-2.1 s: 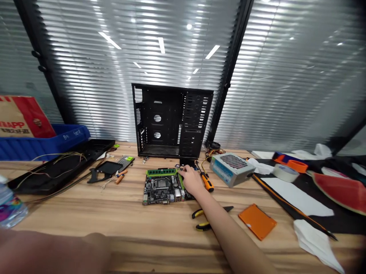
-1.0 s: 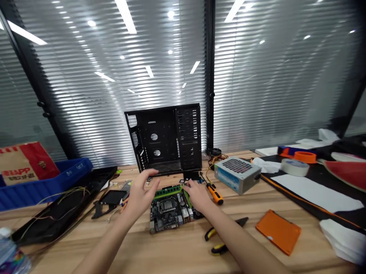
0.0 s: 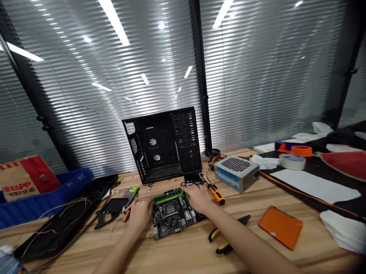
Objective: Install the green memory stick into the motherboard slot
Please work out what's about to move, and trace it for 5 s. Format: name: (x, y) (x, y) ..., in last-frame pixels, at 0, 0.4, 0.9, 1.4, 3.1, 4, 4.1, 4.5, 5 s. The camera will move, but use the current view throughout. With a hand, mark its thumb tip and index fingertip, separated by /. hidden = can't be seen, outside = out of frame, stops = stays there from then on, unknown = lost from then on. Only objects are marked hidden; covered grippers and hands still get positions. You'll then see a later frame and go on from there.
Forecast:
left hand: (150, 201)/(153, 206) (150, 201)/(155, 198) (151, 201)/(155, 201) (150, 204)/(155, 198) (151, 204)/(155, 202) (151, 201)/(156, 194) (151, 202)/(156, 194) (152, 202)/(156, 194) (154, 201)/(155, 191)

